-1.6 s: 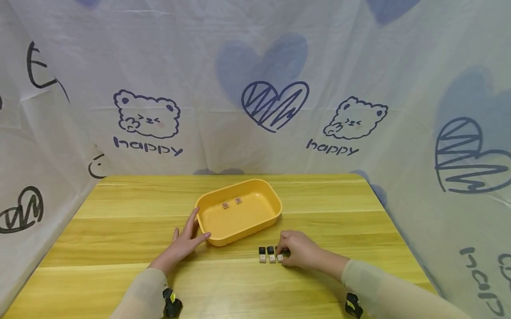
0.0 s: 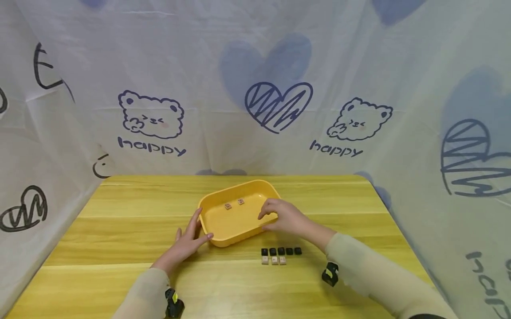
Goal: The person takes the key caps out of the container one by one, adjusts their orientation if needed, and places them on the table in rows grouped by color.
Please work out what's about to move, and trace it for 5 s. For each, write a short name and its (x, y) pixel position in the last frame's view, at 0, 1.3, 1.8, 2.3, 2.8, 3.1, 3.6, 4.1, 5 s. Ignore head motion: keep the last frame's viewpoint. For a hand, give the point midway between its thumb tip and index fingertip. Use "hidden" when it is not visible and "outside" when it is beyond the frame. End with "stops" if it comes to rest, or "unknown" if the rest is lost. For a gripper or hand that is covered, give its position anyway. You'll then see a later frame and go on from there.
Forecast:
pale pink keycap: (228, 206) (228, 206) (229, 207) (232, 217) (239, 222) (242, 218) (248, 218) (264, 228) (290, 247)
right hand: (258, 221) (230, 209) (228, 211) (232, 218) (237, 219) (240, 216) (244, 217) (260, 226) (286, 244)

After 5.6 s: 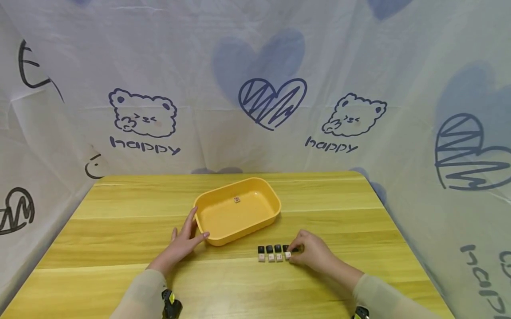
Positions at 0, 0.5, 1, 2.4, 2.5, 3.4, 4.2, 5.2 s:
pale pink keycap: (237, 199) (237, 199) (237, 199) (237, 199) (237, 199) (237, 199) (241, 211) (257, 208)
right hand: (284, 251) (284, 253) (284, 253) (245, 204) (242, 202) (234, 201) (238, 209) (251, 207)

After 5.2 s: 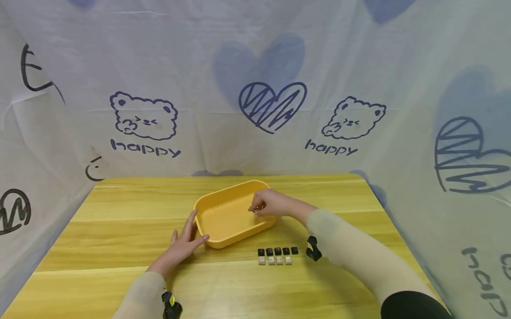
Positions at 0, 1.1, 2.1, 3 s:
pale pink keycap: (256, 211) (288, 231) (296, 255) (298, 259)
right hand: (251, 211) (285, 228) (293, 250) (294, 255)

